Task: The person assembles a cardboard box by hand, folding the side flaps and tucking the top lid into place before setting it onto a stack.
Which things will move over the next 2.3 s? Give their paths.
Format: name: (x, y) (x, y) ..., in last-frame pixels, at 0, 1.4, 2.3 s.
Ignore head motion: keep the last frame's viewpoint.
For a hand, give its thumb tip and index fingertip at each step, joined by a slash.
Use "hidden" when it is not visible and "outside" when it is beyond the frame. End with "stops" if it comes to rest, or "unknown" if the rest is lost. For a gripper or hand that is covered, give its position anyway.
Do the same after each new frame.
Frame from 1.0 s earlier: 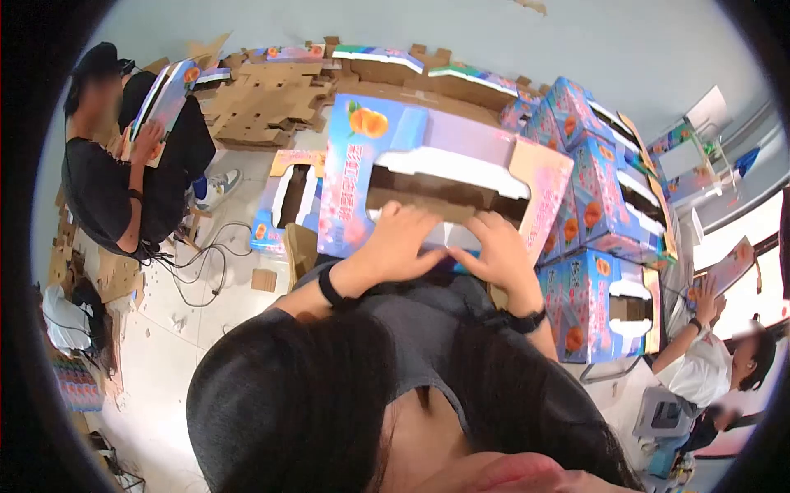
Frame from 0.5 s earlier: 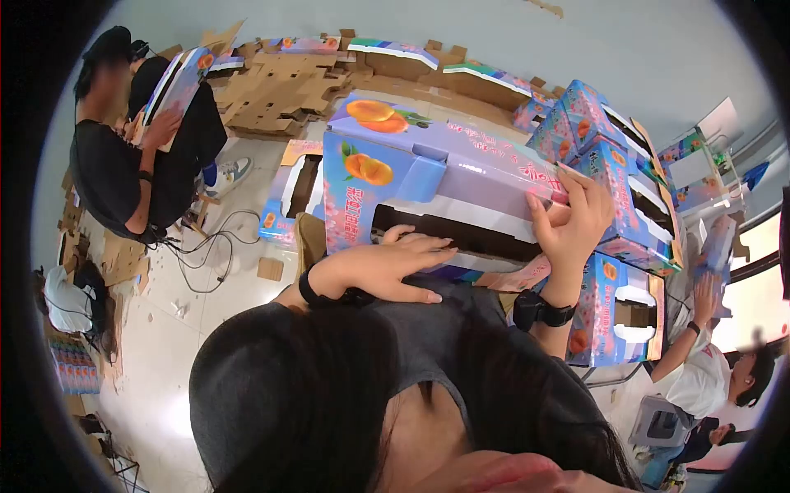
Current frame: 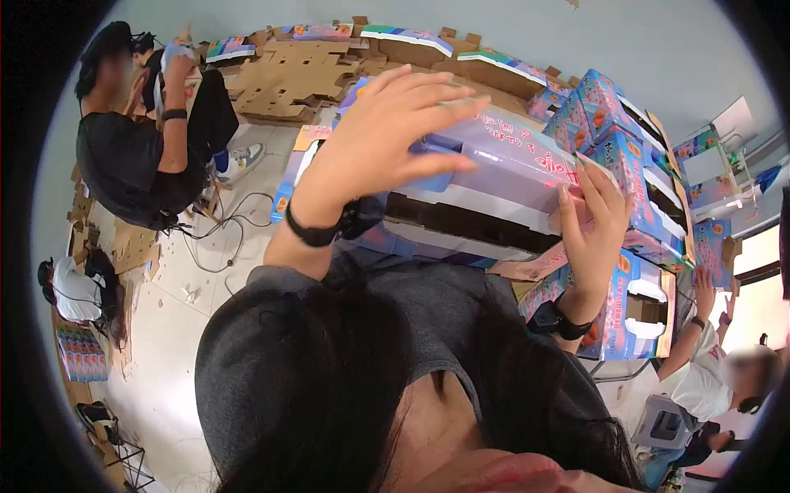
colorful peach-print cardboard box: (467, 182) (479, 197) (472, 193)
left hand: (463, 155)/(474, 102) (450, 159)/(439, 116) (448, 157)/(439, 112)
right hand: (561, 194)/(578, 172) (574, 236)/(585, 206) (561, 202)/(567, 183)

